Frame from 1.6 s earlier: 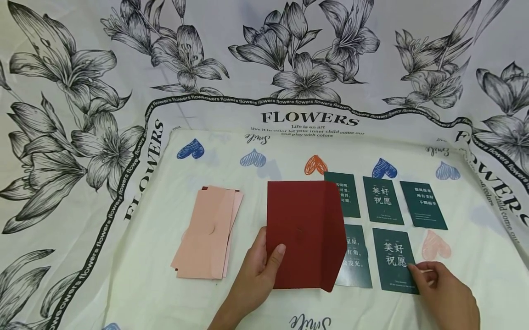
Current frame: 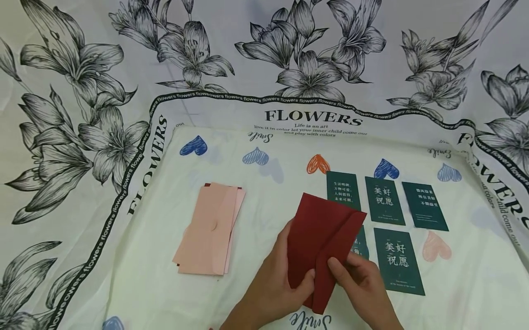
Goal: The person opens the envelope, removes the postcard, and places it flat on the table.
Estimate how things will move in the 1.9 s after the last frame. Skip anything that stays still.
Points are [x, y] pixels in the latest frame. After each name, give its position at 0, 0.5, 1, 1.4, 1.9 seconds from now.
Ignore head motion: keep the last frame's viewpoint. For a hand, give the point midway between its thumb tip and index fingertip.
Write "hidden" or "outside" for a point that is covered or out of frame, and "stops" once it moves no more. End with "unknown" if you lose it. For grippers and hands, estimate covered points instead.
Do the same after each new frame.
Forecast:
dark red envelope: [322, 250] [323, 254] [320, 252] [307, 251] [221, 226]
left hand: [302, 247] [302, 244] [302, 246] [292, 247] [209, 214]
right hand: [323, 255] [326, 261] [321, 258] [308, 258] [326, 245]

